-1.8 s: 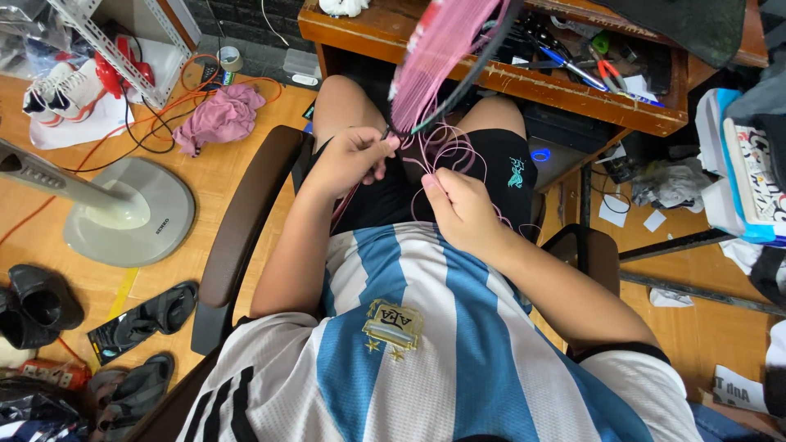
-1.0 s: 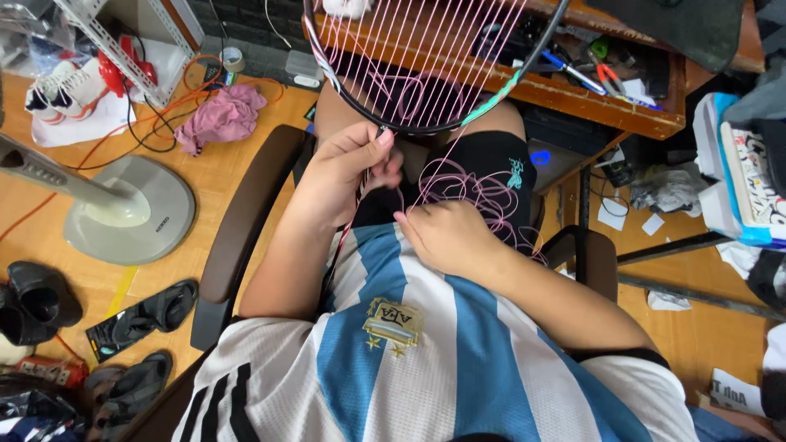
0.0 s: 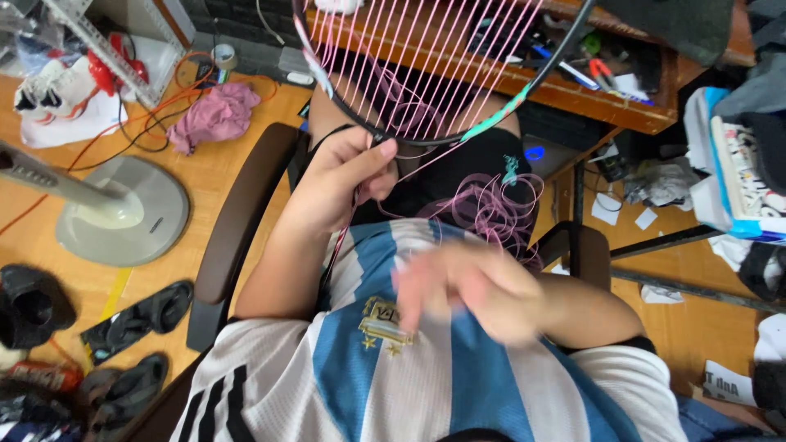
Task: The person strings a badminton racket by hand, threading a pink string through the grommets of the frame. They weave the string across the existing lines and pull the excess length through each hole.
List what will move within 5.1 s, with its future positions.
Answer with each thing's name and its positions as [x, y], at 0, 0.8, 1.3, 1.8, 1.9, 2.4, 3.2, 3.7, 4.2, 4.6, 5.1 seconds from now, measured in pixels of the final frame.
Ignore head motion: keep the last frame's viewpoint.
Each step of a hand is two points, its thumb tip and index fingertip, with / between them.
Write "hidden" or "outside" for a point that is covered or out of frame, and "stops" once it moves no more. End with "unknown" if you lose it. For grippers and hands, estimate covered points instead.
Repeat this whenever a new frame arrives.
badminton racket: [424, 71] [407, 73] [419, 58] [462, 68] [454, 67] [439, 66] [435, 72] [433, 72] [449, 70] [457, 75] [467, 74]
pink racket string: [489, 206] [495, 227] [428, 157] [512, 216] [518, 220] [446, 211] [462, 205] [460, 205] [491, 218] [501, 217] [498, 216]
left hand: [384, 149]/[375, 172] [384, 157]/[372, 126] [396, 152]/[378, 145] [410, 168]/[425, 163] [412, 167]/[428, 157] [398, 158]/[409, 146] [407, 165]/[403, 144] [410, 166]/[408, 147] [421, 173]/[412, 173] [428, 174]/[421, 173] [430, 166]/[398, 143]
right hand: [469, 271]/[417, 264] [423, 269]/[418, 318] [441, 172]/[416, 179] [417, 189]/[407, 187] [420, 184]/[409, 174] [438, 173]/[434, 167] [488, 148]/[488, 150] [479, 146]/[478, 144] [492, 145]/[487, 131] [493, 132]/[494, 131] [501, 116]/[497, 118]

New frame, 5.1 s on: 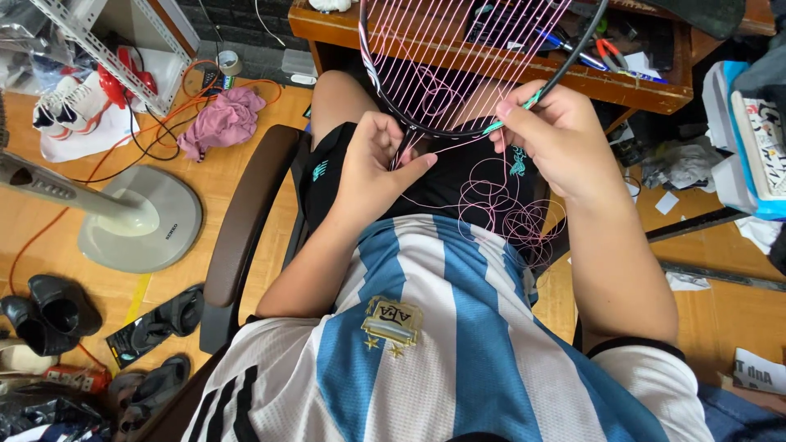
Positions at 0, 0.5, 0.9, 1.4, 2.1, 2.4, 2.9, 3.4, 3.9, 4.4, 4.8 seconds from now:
badminton racket: [467, 64] [459, 63] [444, 61] [430, 58] [429, 60] [430, 60] [424, 61] [399, 67] [402, 72] [425, 80] [417, 75]
pink racket string: [504, 209] [502, 210] [498, 207] [492, 207] [488, 208] [489, 208] [484, 209] [477, 206] [460, 208] stops
left hand: [433, 160]/[400, 138] [427, 155]/[409, 137] [422, 151]/[401, 139] [413, 143]/[390, 138] [414, 145]/[392, 138] [414, 146]/[391, 141] [413, 149]/[396, 132] [399, 173]/[372, 165] [390, 174]/[363, 158] [392, 179]/[371, 166] [398, 178]/[360, 177]
right hand: [504, 106]/[500, 108] [493, 134]/[486, 128] [487, 124]/[479, 127] [492, 123]/[489, 129] [500, 113]/[499, 125] [501, 112]/[501, 122] [495, 116]/[495, 128] [467, 131]/[460, 130] [450, 157]/[446, 151] [445, 173]/[437, 164] [457, 156]/[452, 152]

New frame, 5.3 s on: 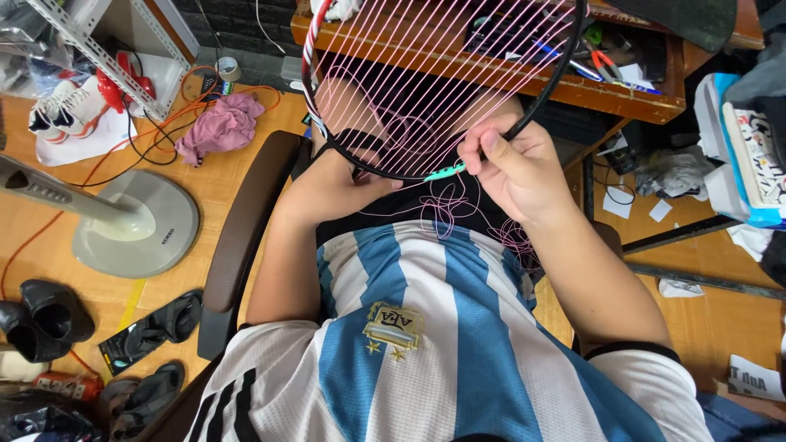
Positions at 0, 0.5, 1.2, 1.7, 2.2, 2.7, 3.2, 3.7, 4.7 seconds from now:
badminton racket: [432, 86] [439, 88] [443, 86] [442, 87] [444, 84] [447, 85] [451, 81] [453, 81] [382, 98]
pink racket string: [461, 211] [466, 215] [475, 219] [478, 216] [480, 218] [483, 221] [480, 220] [482, 220] [437, 207]
left hand: [395, 189]/[384, 183] [390, 184]/[390, 202] [397, 189]/[399, 192] [401, 193]/[401, 182] [406, 191]/[404, 173] [408, 189]/[405, 173] [405, 183]/[406, 166] [406, 181]/[408, 161] [346, 196]/[352, 181]
right hand: [494, 138]/[481, 136] [502, 128]/[506, 121] [528, 113]/[526, 105] [527, 115]/[528, 113] [535, 110]/[536, 109] [546, 104]/[544, 107] [552, 101]/[562, 83] [550, 100]/[562, 84] [464, 164]/[475, 157]

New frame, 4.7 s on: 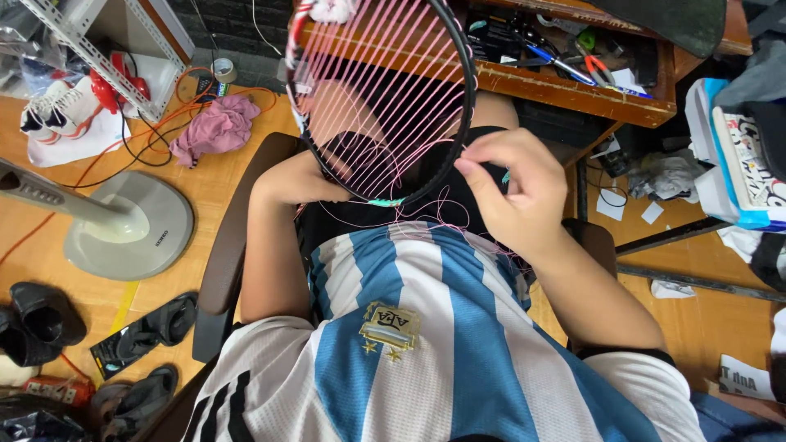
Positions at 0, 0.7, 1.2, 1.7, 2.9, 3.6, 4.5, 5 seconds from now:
badminton racket: [381, 101] [414, 113] [418, 114] [427, 114] [447, 129] [454, 119] [450, 105] [444, 89]
pink racket string: [436, 209] [442, 208] [443, 208] [450, 210] [422, 217] [430, 220] [443, 219] [459, 215]
left hand: [344, 198]/[351, 183] [355, 207]/[365, 199] [355, 209]/[364, 196] [361, 212]/[374, 200] [377, 205]/[373, 204] [395, 197]/[383, 194] [394, 179]/[384, 176] [392, 167]/[388, 153]
right hand: [463, 167]/[474, 160] [493, 167]/[508, 165] [489, 173]/[510, 169] [489, 172]/[510, 166] [478, 153]/[489, 139] [490, 143]/[507, 135] [508, 147]/[509, 122] [524, 108]/[530, 100]

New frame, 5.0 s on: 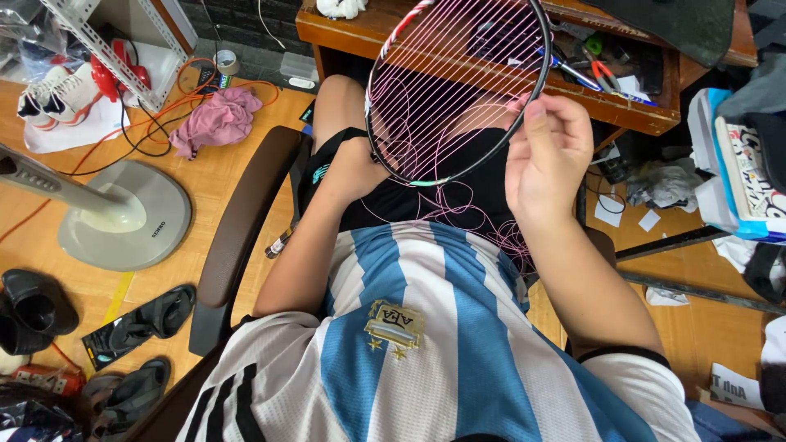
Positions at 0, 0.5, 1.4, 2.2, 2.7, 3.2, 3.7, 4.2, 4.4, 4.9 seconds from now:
badminton racket: [454, 88] [455, 84] [437, 75] [441, 69] [449, 73] [446, 70] [447, 70] stops
pink racket string: [467, 215] [482, 216] [452, 212] [472, 212] [470, 215] [468, 206] [464, 201] stops
left hand: [399, 165]/[396, 151] [398, 158]/[392, 150] [386, 148]/[385, 141] [391, 150]/[387, 144] [390, 149]/[386, 149] [390, 145]/[384, 150] [395, 143]/[385, 151] stops
right hand: [537, 110]/[543, 102] [525, 100]/[540, 82] [450, 147]/[454, 141] [488, 111]/[502, 101] [488, 122]/[481, 117] [459, 136]/[458, 132] [463, 137]/[460, 132] stops

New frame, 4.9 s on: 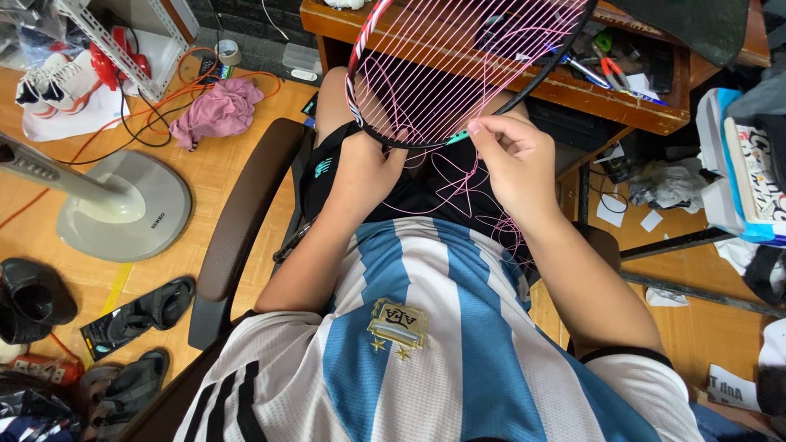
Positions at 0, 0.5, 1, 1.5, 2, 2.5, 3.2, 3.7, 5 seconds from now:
badminton racket: [461, 65] [453, 67] [457, 67] [459, 67] [458, 66] [456, 64] [438, 65] [428, 66] [447, 63]
pink racket string: [469, 194] [464, 192] [464, 188] [463, 188] [463, 184] [443, 180] [440, 204] [505, 220] [443, 189]
left hand: [407, 138]/[399, 143] [403, 135]/[396, 143] [407, 135]/[399, 142] [406, 135]/[398, 143] [406, 136]/[398, 143] [406, 136]/[401, 137] [380, 121]/[382, 119] [374, 115]/[376, 109] [394, 130]/[390, 127]
right hand: [472, 130]/[469, 126] [469, 132]/[467, 124] [482, 122]/[475, 116] [479, 125]/[474, 119] [476, 126]/[472, 121] [454, 134]/[457, 125] [442, 174]/[439, 168] [418, 217]/[425, 208] [424, 188]/[455, 179]

